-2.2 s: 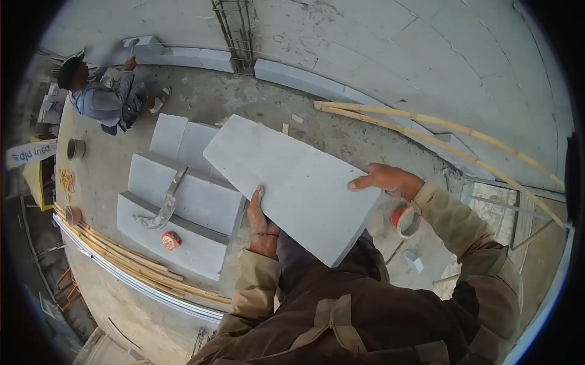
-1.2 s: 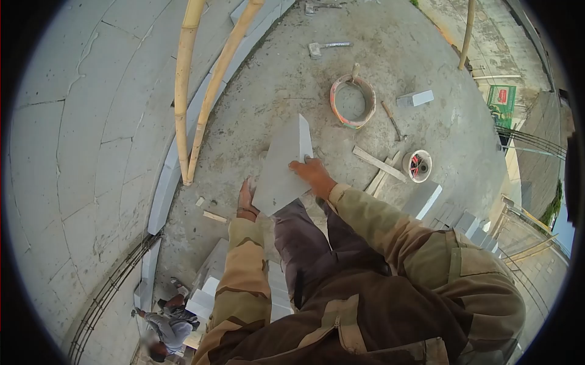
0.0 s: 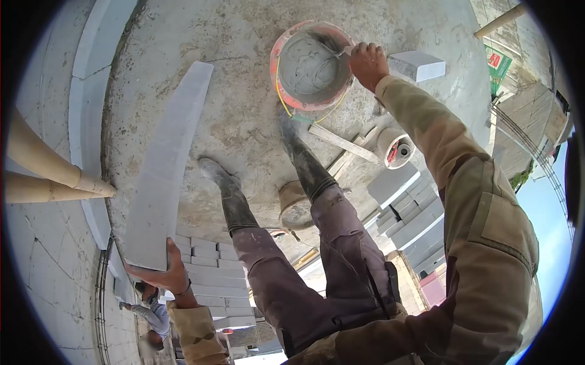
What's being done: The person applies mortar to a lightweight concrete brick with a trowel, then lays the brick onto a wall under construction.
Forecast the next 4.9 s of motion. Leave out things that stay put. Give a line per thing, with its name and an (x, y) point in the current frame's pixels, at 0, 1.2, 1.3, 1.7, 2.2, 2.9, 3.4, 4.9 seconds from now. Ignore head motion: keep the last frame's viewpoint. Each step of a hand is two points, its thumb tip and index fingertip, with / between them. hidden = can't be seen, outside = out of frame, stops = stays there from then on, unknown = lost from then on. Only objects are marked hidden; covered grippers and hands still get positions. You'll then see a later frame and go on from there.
light grey concrete brick: (166, 164) (161, 148) (161, 149) (158, 153) (151, 162) (154, 170) (156, 170) (162, 168)
mortar-covered trowel: (335, 47) (335, 47) (335, 47) (355, 39) (388, 11) (316, 96) (301, 95) (301, 92)
left hand: (167, 240)/(127, 252) (157, 211)/(106, 219) (157, 212)/(106, 221) (157, 212)/(108, 219) (154, 214)/(105, 223) (159, 220)/(113, 228) (160, 219)/(115, 228) (164, 220)/(120, 229)
right hand: (358, 60)/(358, 51) (358, 31)/(366, 35) (364, 38)/(374, 47) (363, 38)/(359, 28) (432, 5)/outside (330, 118)/(331, 121) (324, 112)/(324, 108) (300, 95)/(301, 102)

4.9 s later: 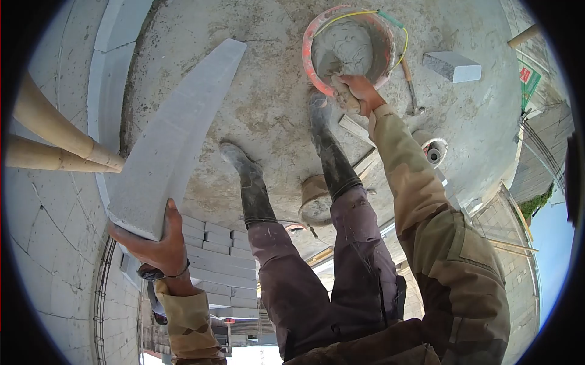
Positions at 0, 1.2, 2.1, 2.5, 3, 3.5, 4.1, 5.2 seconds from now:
light grey concrete brick: (172, 141) (172, 143) (182, 133) (181, 130) (182, 137) (170, 153) (175, 143) (173, 171)
mortar-covered trowel: (336, 75) (367, 48) (331, 101) (346, 128) (336, 130) (353, 90) (321, 82) (242, 59)
left hand: (168, 201)/(117, 205) (165, 204)/(116, 208) (159, 198)/(112, 203) (153, 192)/(107, 195) (158, 202)/(114, 207) (164, 209)/(118, 215) (165, 217)/(119, 226) (179, 243)/(152, 249)
right hand: (335, 80)/(335, 88) (374, 76)/(374, 78) (317, 129)/(326, 123) (330, 157)/(332, 153) (338, 158)/(333, 164) (358, 94)/(359, 101) (333, 102)/(325, 110) (237, 90)/(242, 81)

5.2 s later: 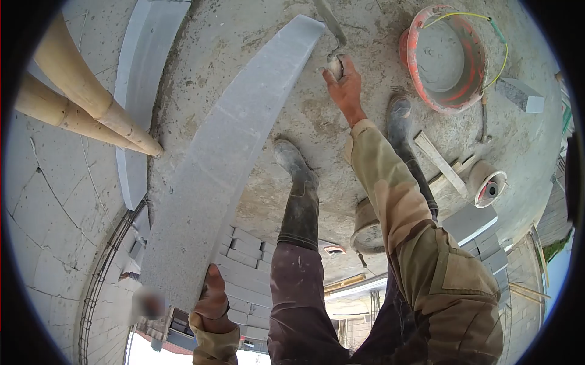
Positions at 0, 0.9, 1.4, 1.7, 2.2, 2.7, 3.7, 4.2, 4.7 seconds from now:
light grey concrete brick: (219, 160) (207, 147) (222, 130) (230, 132) (228, 127) (200, 139) (140, 192) (176, 215) (199, 209)
mortar-covered trowel: (335, 35) (368, 210) (442, 75) (441, 80) (442, 94) (431, 70) (304, 287) (213, 294) (259, 32)
left hand: (210, 265)/(167, 265) (202, 249)/(122, 249) (198, 244)/(121, 245) (208, 247)/(130, 248) (202, 242)/(112, 245) (207, 259)/(107, 248) (200, 268)/(105, 241) (219, 285)/(170, 264) (224, 277)/(180, 265)
right hand: (325, 71)/(332, 61) (394, 251)/(406, 229) (453, 123)/(457, 120) (443, 105)/(446, 107) (454, 126)/(439, 125) (435, 132)/(423, 117) (357, 331)/(357, 322) outside/(289, 363) (257, 21)/(277, 4)

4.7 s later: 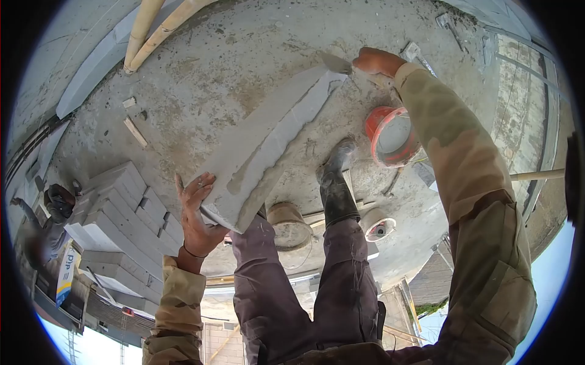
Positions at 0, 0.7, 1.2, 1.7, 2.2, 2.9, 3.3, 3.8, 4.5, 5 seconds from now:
light grey concrete brick: (270, 146) (277, 125) (285, 119) (281, 120) (291, 134) (294, 128) (289, 135) (288, 133) (265, 121) (273, 115)
mortar-covered trowel: (340, 64) (399, 164) (396, 154) (381, 150) (371, 100) (281, 159) (353, 147) (328, 135) (375, 155) (390, 147)
left hand: (240, 216)/(212, 191) (226, 215)/(188, 186) (233, 212)/(189, 189) (235, 216)/(188, 186) (248, 216)/(230, 190) (246, 212)/(222, 189) (247, 210)/(228, 183) (249, 215)/(221, 186) (208, 210)/(163, 180) (217, 212)/(169, 184)
right hand: (350, 61)/(361, 60) (400, 190)/(403, 185) (399, 167)/(397, 169) (376, 176)/(374, 173) (372, 133)/(379, 122) (338, 171)/(330, 152) (365, 192)/(359, 176) (345, 169)/(332, 170) (383, 182)/(381, 182) (390, 163)/(390, 161)

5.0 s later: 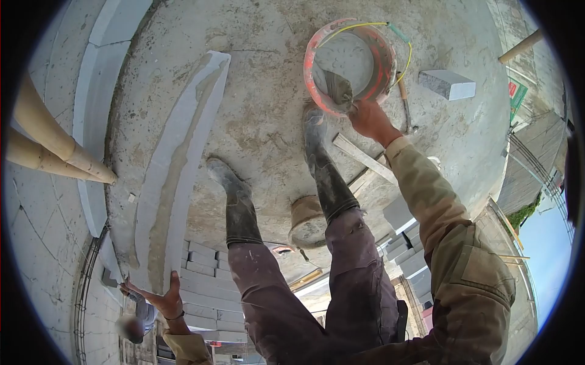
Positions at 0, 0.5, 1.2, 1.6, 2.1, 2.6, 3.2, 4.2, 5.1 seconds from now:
light grey concrete brick: (177, 169) (175, 170) (161, 208) (131, 222) (136, 229) (156, 217) hidden (167, 198) (183, 177)
mortar-covered trowel: (338, 91) (337, 102) (232, 185) (189, 267) (173, 200) (175, 126) (215, 184) (206, 101) (253, 94)
left hand: (170, 275)/(127, 275) (170, 279)/(122, 281) (183, 270)/(137, 264) (169, 272)/(125, 263) (175, 276)/(128, 265) (181, 272)/(142, 269) unknown
right hand: (352, 112)/(353, 109) (356, 130)/(352, 132) (291, 219)/(274, 193) (251, 266)/(216, 258) (234, 222)/(208, 205) (226, 137)/(210, 125) (262, 228)/(263, 215) (239, 99)/(246, 94) (285, 101)/(291, 107)

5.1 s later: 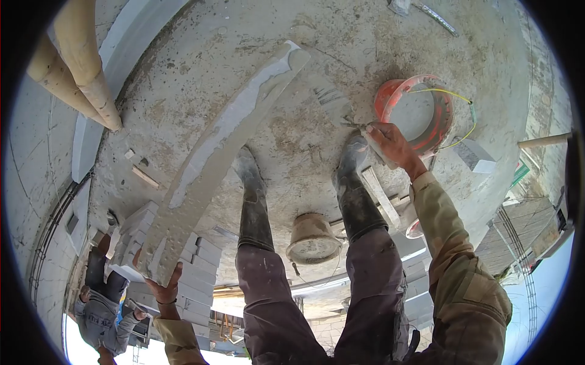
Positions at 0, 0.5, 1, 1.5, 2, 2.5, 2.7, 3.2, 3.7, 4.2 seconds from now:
light grey concrete brick: (215, 160) (213, 158) (217, 153) (219, 142) (223, 144) (219, 144) (221, 145) (224, 147) (227, 146) (229, 154)
mortar-covered trowel: (336, 108) (270, 101) (296, 124) (291, 81) (405, 150) (407, 145) (408, 145) (411, 158) (417, 174) (423, 158)
left hand: (179, 266)/(148, 253) (194, 273)/(165, 260) (199, 267)/(172, 250) (190, 231)/(175, 222) (206, 225)/(192, 219) (206, 225)/(192, 219) (209, 225)/(194, 218) (209, 225)/(193, 219) (209, 224)/(194, 219) (207, 253)/(181, 247)
right hand: (369, 131)/(366, 137) (277, 143)/(277, 142) (315, 168)/(312, 168) (295, 120)/(302, 109) (395, 195)/(406, 184) (417, 180)/(417, 170) (418, 178)/(421, 174) (415, 193)/(419, 182) (406, 215)/(412, 207) (422, 199)/(429, 188)

